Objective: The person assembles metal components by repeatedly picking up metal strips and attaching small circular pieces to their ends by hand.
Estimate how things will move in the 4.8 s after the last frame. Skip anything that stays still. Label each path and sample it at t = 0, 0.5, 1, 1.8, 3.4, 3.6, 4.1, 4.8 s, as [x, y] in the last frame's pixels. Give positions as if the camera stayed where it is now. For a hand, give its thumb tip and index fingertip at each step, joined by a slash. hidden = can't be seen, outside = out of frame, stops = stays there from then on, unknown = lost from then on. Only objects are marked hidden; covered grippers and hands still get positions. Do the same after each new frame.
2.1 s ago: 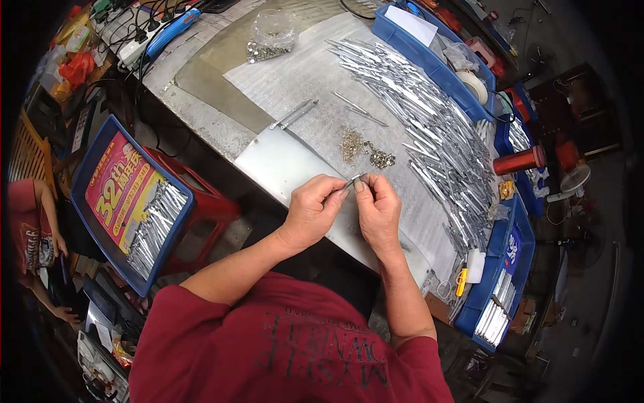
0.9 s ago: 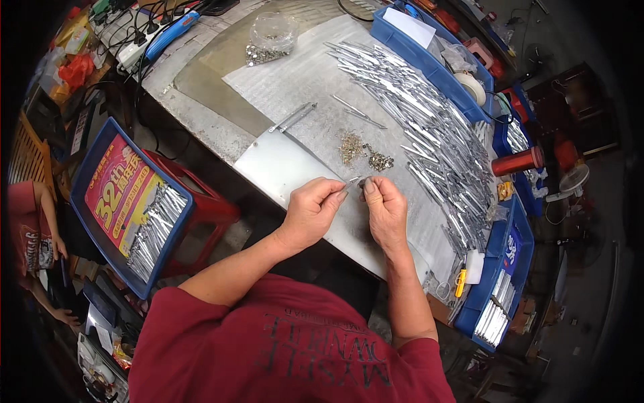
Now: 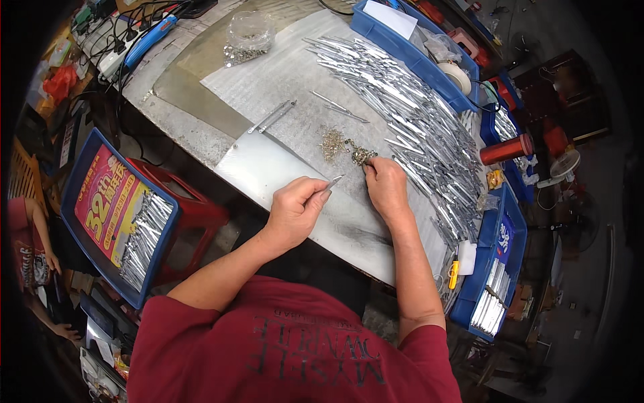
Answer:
silver metal strip: [330, 184] [330, 184] [331, 185] [335, 183] [367, 190] stops
left hand: [325, 191]/[327, 187] [326, 191]/[327, 186] [326, 192]/[327, 188] [330, 192]/[336, 184] [360, 195]/[370, 182] [359, 194]/[369, 182] [359, 195]/[368, 182] [361, 201]/[371, 189]
right hand: [369, 166]/[370, 164] [374, 177]/[377, 176] [372, 178]/[375, 177] [374, 172]/[373, 171] [378, 187]/[367, 187] [379, 186]/[367, 185] [377, 183]/[365, 189] [386, 183]/[375, 190]

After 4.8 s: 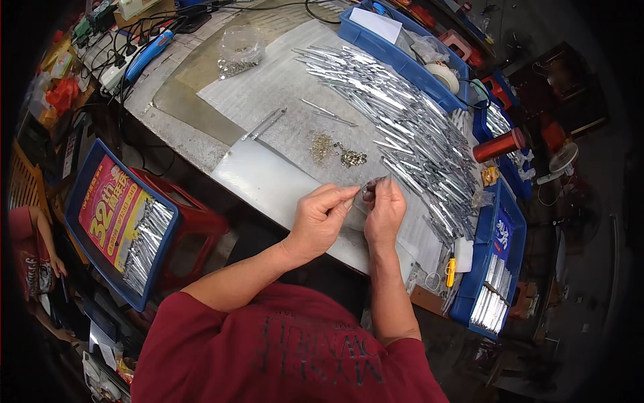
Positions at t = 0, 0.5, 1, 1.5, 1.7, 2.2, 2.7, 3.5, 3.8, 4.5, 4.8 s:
silver metal strip: [357, 190] [358, 191] [359, 193] [359, 197] [361, 204] [349, 228] [336, 224] [304, 153] [264, 111] [249, 121] [249, 121]
left hand: [349, 201]/[359, 188] [348, 202]/[358, 189] [349, 201]/[359, 190] [352, 208]/[360, 196] [344, 210]/[354, 202] [329, 244]/[342, 232] [314, 237]/[335, 227] [294, 158]/[300, 151] [259, 113]/[262, 107] [323, 114]/[324, 113] [320, 120]/[321, 118]
right hand: [374, 182]/[364, 190] [373, 183]/[368, 185] [364, 192]/[364, 193] [366, 197]/[364, 197] [372, 202]/[368, 205] [414, 213]/[403, 212] [421, 217]/[409, 215] [419, 217]/[407, 215] [418, 217]/[406, 216] [409, 215]/[397, 216] [407, 215]/[396, 216]

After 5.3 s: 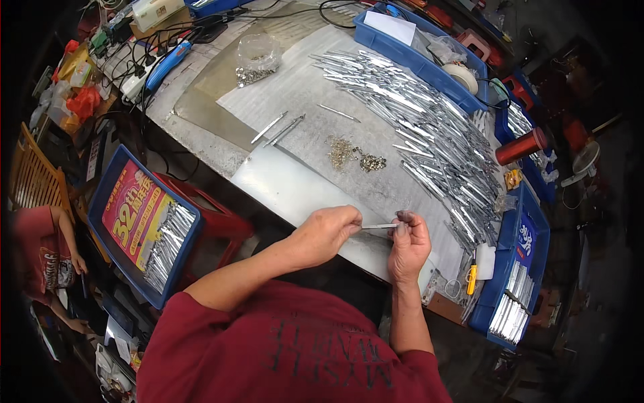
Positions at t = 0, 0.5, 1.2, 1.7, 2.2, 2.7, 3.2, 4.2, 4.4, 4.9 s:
silver metal strip: [374, 227] [343, 190] [325, 176] stops
left hand: [356, 226]/[356, 220] [341, 196]/[342, 190] [325, 179]/[328, 175] [325, 180]/[328, 176] unknown
right hand: [400, 222]/[401, 213] [382, 188]/[380, 182] [357, 173]/[356, 168] [365, 177]/[366, 172] [367, 182]/[368, 178] [366, 179]/[367, 178] [353, 186]/[355, 185] [343, 180]/[344, 182] stops

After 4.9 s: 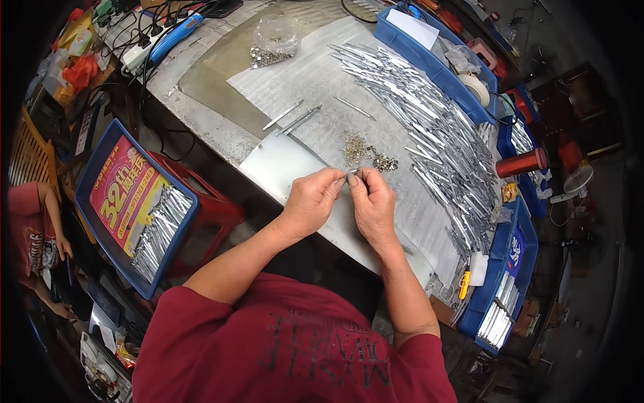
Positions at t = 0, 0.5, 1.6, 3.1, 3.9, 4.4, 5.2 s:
silver metal strip: [345, 175] [345, 174] [344, 174] [345, 174] [342, 174] [351, 180] [374, 197]
left hand: [340, 180]/[342, 175] [341, 178]/[342, 175] [340, 179]/[342, 178] [340, 179]/[342, 178] [340, 178]/[341, 176] [347, 186]/[351, 177] [364, 199]/[375, 189]
right hand: [354, 176]/[357, 176] [356, 174]/[355, 176] [407, 168]/[405, 165] [395, 184]/[396, 181] [393, 178]/[394, 178] [393, 180]/[394, 178] [382, 196]/[377, 196]

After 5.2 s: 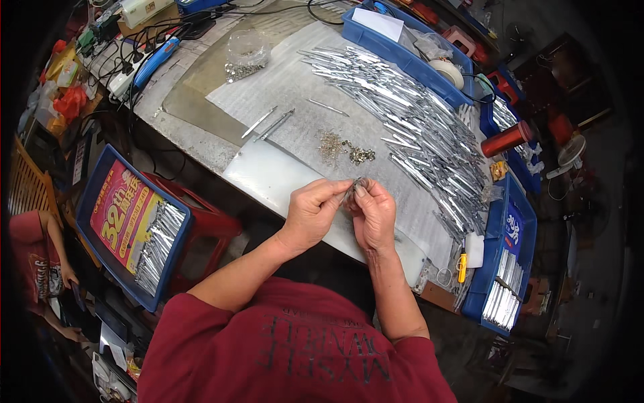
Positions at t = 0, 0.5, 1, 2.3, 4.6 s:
silver metal strip: [351, 188] [354, 189] [359, 187] [355, 190] [363, 198]
left hand: [342, 192]/[351, 180] [343, 193]/[352, 181] [349, 192]/[355, 180] [350, 198]/[358, 186] [355, 205]/[364, 193]
right hand: [359, 186]/[355, 187] [362, 185]/[352, 188] [365, 183]/[358, 189] [373, 178]/[368, 179] [367, 197]/[369, 197]

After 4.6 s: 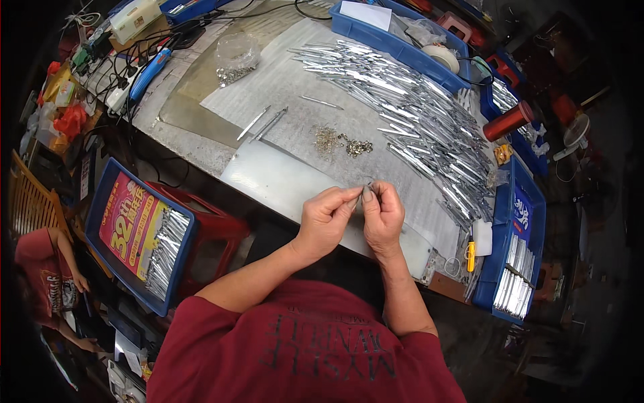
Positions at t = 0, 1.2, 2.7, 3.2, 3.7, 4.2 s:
silver metal strip: [362, 190] [370, 219] [272, 111] [259, 125] stops
silver metal strip: [321, 102] [321, 102] [321, 102] [322, 102] [326, 120] [313, 137]
left hand: [354, 198]/[362, 185] [350, 235]/[361, 225] [270, 115]/[272, 109] [316, 100]/[318, 97] [318, 123]/[321, 116] [311, 142]/[314, 135]
right hand: [365, 189]/[369, 190] [416, 219]/[415, 215] [425, 218]/[423, 215] [420, 217]/[417, 215] [416, 217]/[413, 214] [366, 177]/[365, 170]

